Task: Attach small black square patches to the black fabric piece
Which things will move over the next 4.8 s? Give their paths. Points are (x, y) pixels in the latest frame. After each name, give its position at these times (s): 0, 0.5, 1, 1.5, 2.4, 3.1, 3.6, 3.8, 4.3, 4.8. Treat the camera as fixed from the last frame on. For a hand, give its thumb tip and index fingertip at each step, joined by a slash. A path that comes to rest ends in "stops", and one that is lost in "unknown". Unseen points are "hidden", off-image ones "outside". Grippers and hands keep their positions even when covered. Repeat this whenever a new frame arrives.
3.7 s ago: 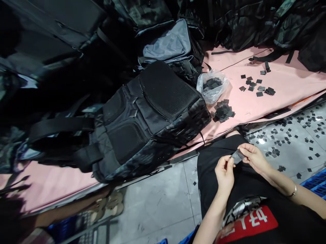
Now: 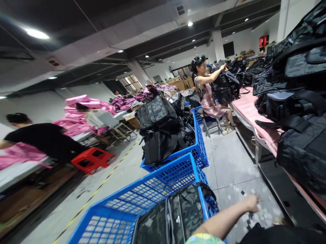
left hand: (268, 211)/(265, 206) (243, 205)/(243, 195) outside outside outside outside outside outside outside outside

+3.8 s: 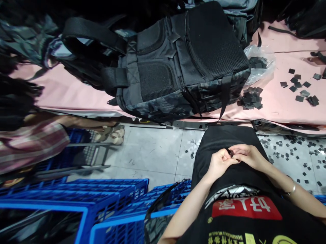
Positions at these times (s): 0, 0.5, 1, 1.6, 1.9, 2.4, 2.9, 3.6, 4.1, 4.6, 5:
small black square patch: (231, 154) (231, 151) (231, 151) (231, 150) (232, 153) (233, 152) (228, 148) (229, 149) stops
left hand: (239, 161)/(227, 163) (234, 155)/(231, 156) (233, 154)/(227, 159) (232, 153)/(228, 157) (233, 154)/(230, 157) (235, 154)/(230, 151) (229, 150)/(227, 157) (227, 148)/(229, 159) (227, 148)/(229, 159) (229, 152)/(230, 161) (228, 150)/(229, 162)
right hand: (234, 156)/(230, 152) (232, 152)/(232, 150) (232, 153)/(227, 150) (233, 149)/(232, 150) (233, 150)/(234, 153) (232, 147)/(240, 155) (231, 147)/(229, 151) (229, 152)/(229, 157) (229, 151)/(230, 157) (230, 153)/(225, 149) (231, 150)/(231, 153)

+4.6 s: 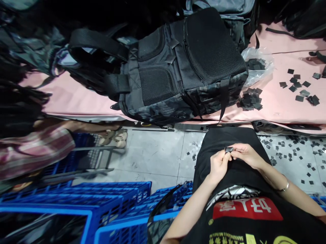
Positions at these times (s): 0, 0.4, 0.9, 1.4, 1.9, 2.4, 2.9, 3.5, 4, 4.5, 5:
left hand: (229, 153)/(231, 162) (228, 151)/(229, 163) (230, 151)/(230, 148) (230, 154)/(231, 152) (231, 157)/(234, 154) (230, 155)/(233, 154) (228, 152)/(229, 153) (227, 153)/(229, 155) (225, 154)/(226, 157) (228, 150)/(226, 153) (225, 145)/(226, 150)
right hand: (230, 154)/(226, 150) (231, 151)/(231, 154) (230, 148)/(237, 156) (231, 150)/(238, 156) (230, 151)/(239, 154) (232, 151)/(238, 152) (231, 144)/(234, 152) (232, 153)/(226, 154) (235, 149)/(231, 148) (230, 146)/(228, 145) (233, 144)/(233, 143)

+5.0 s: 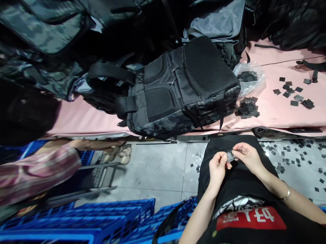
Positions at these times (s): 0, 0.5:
small black square patch: (230, 156) (247, 150)
left hand: (226, 154)/(227, 159) (210, 147)/(210, 152)
right hand: (233, 153)/(234, 151) (248, 145)/(251, 146)

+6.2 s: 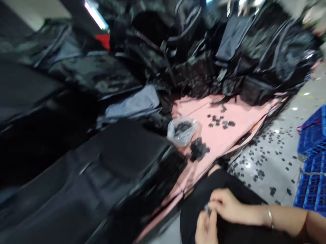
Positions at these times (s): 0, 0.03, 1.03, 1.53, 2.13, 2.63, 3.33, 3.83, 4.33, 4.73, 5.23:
small black square patch: (208, 209) (209, 210) (210, 219) (208, 211) (212, 204) (209, 212) (212, 217) (210, 219) (214, 224) (210, 213) (210, 215)
right hand: (209, 206)/(212, 213) (210, 207)/(214, 214) (211, 205)/(220, 222) (208, 214)/(212, 215) (210, 202)/(219, 205) (211, 213)/(212, 211) (216, 226)/(209, 220) (214, 226)/(207, 219) (214, 224)/(220, 230) (212, 215)/(222, 227) (212, 218)/(210, 213)

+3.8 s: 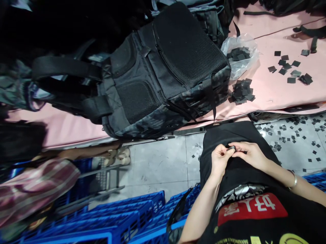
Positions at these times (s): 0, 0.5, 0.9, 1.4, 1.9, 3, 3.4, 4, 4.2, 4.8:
left hand: (233, 150)/(226, 156) (232, 147)/(226, 157) (233, 150)/(233, 149) (231, 149)/(231, 154) (233, 150)/(233, 149) (231, 149)/(229, 147) (238, 154)/(232, 153) (234, 150)/(232, 150) (234, 151)/(234, 149) (233, 150)/(229, 155)
right hand: (233, 154)/(229, 147) (233, 153)/(236, 159) (234, 148)/(236, 158) (233, 149)/(231, 145) (232, 149)/(231, 155) (234, 148)/(235, 152) (234, 148)/(243, 155) (234, 149)/(237, 154) stops

